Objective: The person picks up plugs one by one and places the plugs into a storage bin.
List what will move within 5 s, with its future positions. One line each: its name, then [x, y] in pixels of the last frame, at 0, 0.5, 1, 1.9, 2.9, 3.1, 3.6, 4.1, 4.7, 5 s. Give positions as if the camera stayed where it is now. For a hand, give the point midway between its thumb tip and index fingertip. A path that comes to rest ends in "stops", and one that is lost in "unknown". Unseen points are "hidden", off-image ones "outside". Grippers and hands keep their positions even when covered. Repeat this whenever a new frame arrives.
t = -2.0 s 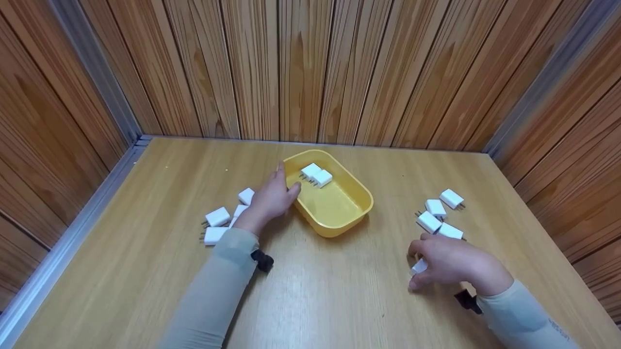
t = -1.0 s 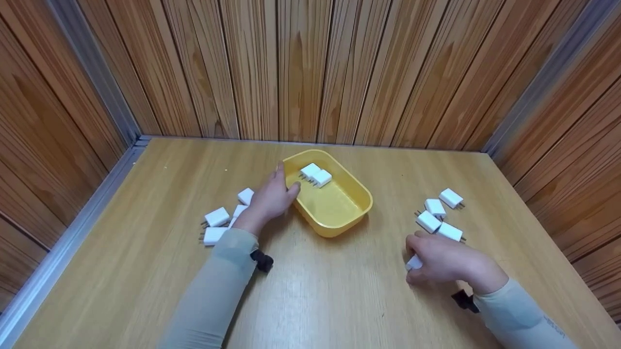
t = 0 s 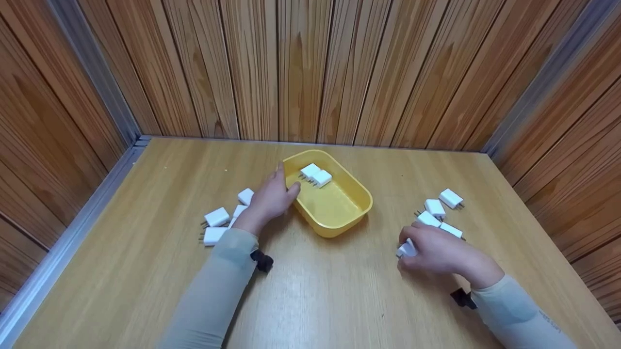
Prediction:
white plug adapter: [408, 249] [405, 240] [402, 229] [382, 203] [352, 196] [348, 195] [341, 192] [334, 191] [327, 191] [325, 191]
right hand: [403, 255] [401, 243] [398, 231] [377, 208] [349, 200] [346, 199] [341, 195] [333, 194] [331, 195] [328, 192]

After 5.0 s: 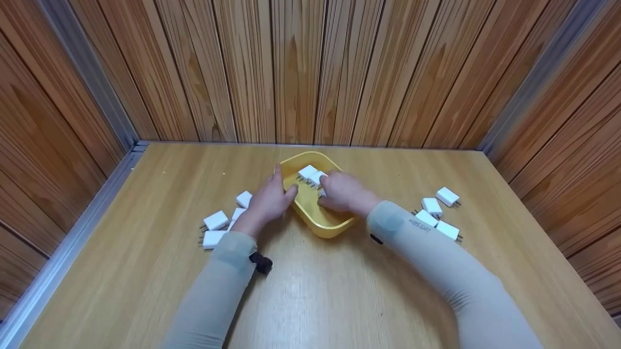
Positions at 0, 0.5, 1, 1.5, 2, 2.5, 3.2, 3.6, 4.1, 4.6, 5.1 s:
right hand: [326, 193] [326, 195] [326, 195] [326, 194] [325, 193] [326, 192] [334, 187] [350, 183] [371, 186] [393, 193] [406, 198]

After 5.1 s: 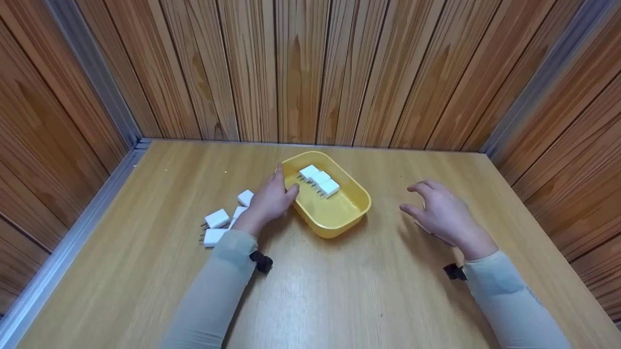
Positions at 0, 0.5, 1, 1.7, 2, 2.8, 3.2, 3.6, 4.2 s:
right hand: [408, 199] [416, 213] [418, 222] [420, 228] [422, 227] [426, 225] [423, 225] [419, 224] [413, 222]

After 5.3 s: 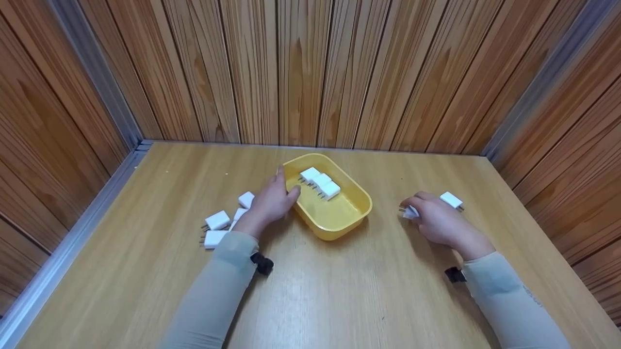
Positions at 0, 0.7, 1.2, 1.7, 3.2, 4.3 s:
white plug adapter: [410, 212] [402, 201] [385, 190] [364, 188] [340, 208] [341, 208]
right hand: [412, 214] [402, 202] [386, 191] [365, 190] [343, 209] [343, 210]

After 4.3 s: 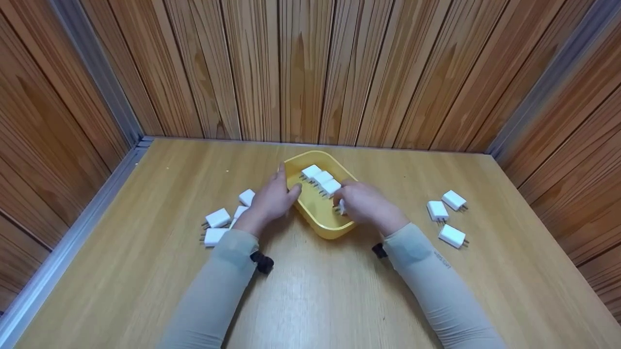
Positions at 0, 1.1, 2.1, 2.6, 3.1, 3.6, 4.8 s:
right hand: [344, 209] [341, 205] [341, 206] [348, 195] [382, 186] [407, 178] [453, 178]

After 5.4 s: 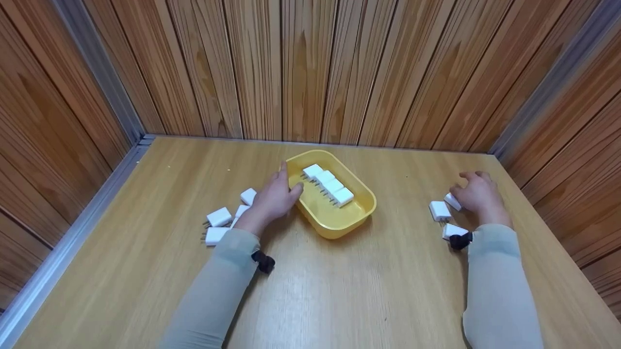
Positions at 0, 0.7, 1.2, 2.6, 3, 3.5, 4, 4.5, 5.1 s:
white plug adapter: [452, 201] [452, 202] [452, 197] [434, 181] [423, 176] [406, 174] [393, 173] [380, 174] [371, 174]
right hand: [460, 182] [453, 194] [451, 200] [433, 182] [423, 178] [407, 175] [393, 174] [381, 175] [371, 173]

